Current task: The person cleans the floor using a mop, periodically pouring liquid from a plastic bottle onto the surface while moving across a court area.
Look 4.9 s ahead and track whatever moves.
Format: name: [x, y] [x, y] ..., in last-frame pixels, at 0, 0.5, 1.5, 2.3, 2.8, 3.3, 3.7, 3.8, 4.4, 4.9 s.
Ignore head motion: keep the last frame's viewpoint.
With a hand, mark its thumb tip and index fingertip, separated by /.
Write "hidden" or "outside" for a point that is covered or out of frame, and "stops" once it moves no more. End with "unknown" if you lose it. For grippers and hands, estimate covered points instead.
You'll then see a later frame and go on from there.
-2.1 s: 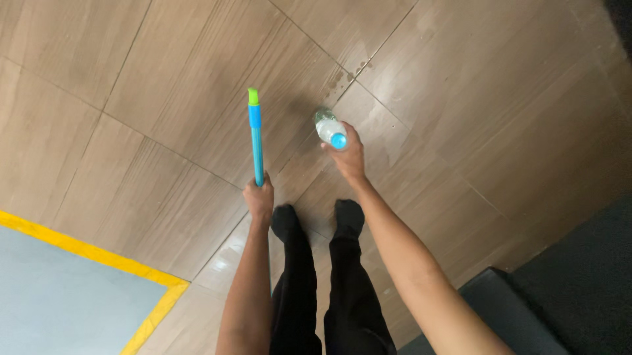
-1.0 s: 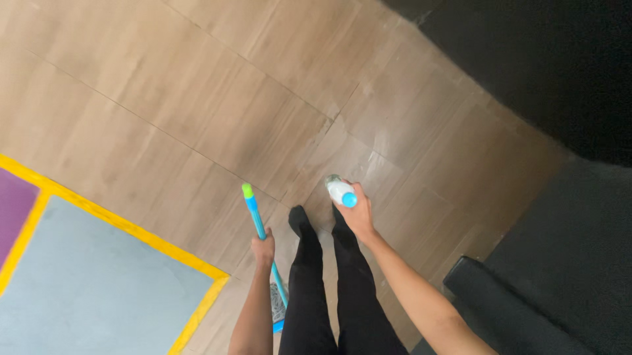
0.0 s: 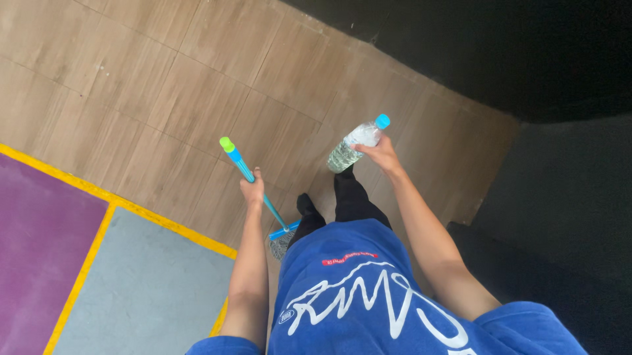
string mop with blue handle: [270, 205] [274, 163] [316, 155] [340, 179] [400, 196] [413, 220] [382, 249] [381, 253] [361, 279] [359, 320]
clear plastic bottle with blue cap: [357, 144] [361, 110] [402, 135] [468, 180] [529, 209] [473, 213] [470, 258] [464, 261] [417, 308] outside
left hand: [257, 166]/[259, 179] [256, 128]/[258, 142] [331, 142]/[322, 150] [364, 180]/[355, 185] [429, 198]/[418, 202] [437, 237]/[428, 235] [384, 278]/[393, 263] [383, 281]/[389, 265] [360, 292]/[361, 300] [363, 347]/[360, 332]
right hand: [355, 148]/[360, 135] [363, 95]/[352, 109] [403, 112]/[392, 115] [473, 168]/[468, 165] [536, 201]/[532, 200] [473, 205]/[468, 203] [471, 247]/[469, 243] [469, 253]/[467, 248] [414, 303]/[411, 295] [447, 351]/[443, 344]

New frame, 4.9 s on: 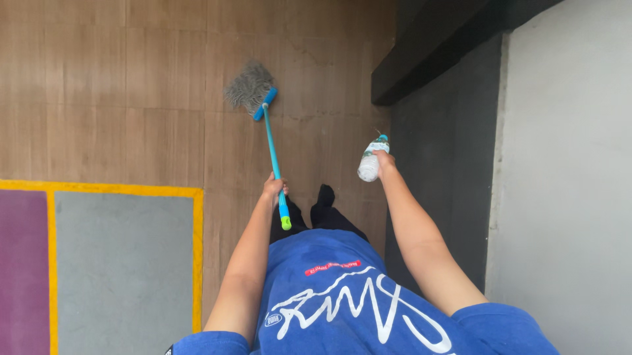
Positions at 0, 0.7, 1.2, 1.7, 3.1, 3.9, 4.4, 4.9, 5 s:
string mop with blue handle: [273, 153] [251, 209] [257, 228] [272, 258] outside outside outside outside outside
clear plastic bottle with blue cap: [373, 159] [261, 214] [341, 242] [343, 279] outside outside outside outside outside
left hand: [288, 178]/[282, 168] [253, 227]/[251, 218] [264, 251]/[258, 239] [282, 278]/[282, 268] outside outside outside outside outside
right hand: [371, 147]/[372, 148] [253, 211]/[254, 209] [335, 232]/[332, 230] [339, 270]/[337, 264] outside outside outside outside outside

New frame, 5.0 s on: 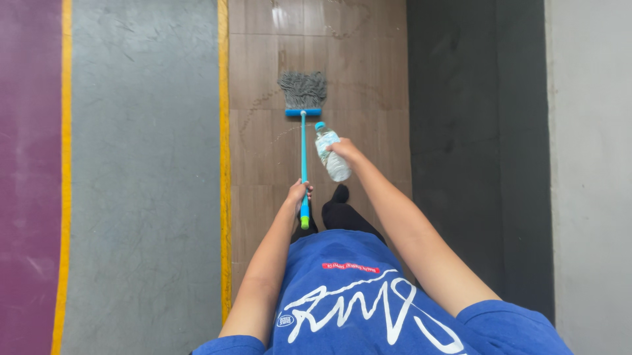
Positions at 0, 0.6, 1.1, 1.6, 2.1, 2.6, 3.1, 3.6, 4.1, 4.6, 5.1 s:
string mop with blue handle: [304, 155] [316, 177] [325, 228] [320, 268] [311, 313] [319, 345] outside outside outside outside outside
clear plastic bottle with blue cap: [332, 153] [423, 200] [375, 235] [350, 276] [407, 329] outside outside outside outside outside outside
left hand: [310, 178]/[302, 172] [321, 206]/[311, 197] [330, 257]/[328, 250] [324, 297]/[314, 284] [317, 339]/[314, 328] outside/[321, 353] outside outside outside outside outside
right hand: [326, 148]/[325, 146] [422, 192]/[422, 191] [371, 230]/[369, 223] [344, 275]/[345, 268] [404, 324]/[407, 317] outside outside outside outside outside outside

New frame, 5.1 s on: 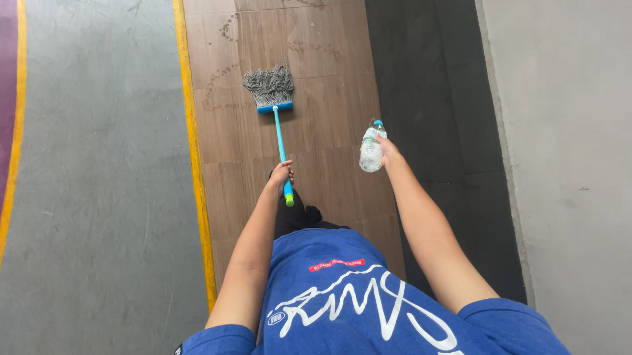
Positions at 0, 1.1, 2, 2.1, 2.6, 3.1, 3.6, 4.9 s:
string mop with blue handle: [279, 139] [275, 227] [307, 297] [311, 306] [314, 338] outside outside outside
clear plastic bottle with blue cap: [372, 147] [375, 239] [358, 308] [380, 314] [392, 347] outside outside outside
left hand: [292, 166]/[294, 157] [289, 256]/[292, 245] [320, 325]/[321, 312] [324, 334]/[325, 321] outside/[327, 354] outside outside outside
right hand: [373, 128]/[360, 136] [373, 220]/[372, 219] [350, 303]/[351, 299] [376, 304]/[374, 303] [389, 335]/[386, 331] outside outside outside

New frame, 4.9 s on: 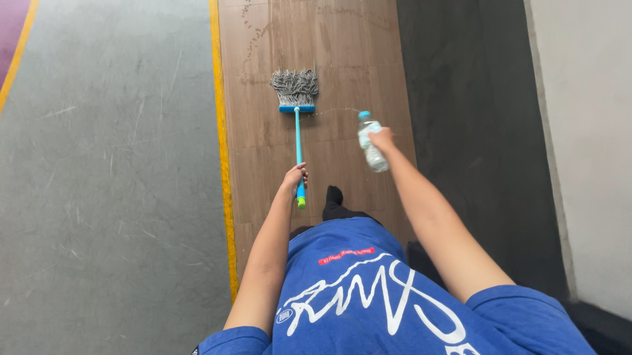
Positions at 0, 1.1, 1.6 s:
string mop with blue handle: [298, 141] [297, 229] [313, 272]
clear plastic bottle with blue cap: [372, 142] [334, 236] [425, 292]
left hand: [307, 169]/[308, 159] [307, 256]/[308, 242] [318, 308]/[320, 295]
right hand: [365, 131]/[371, 131] [327, 231]/[335, 225] [421, 281]/[426, 281]

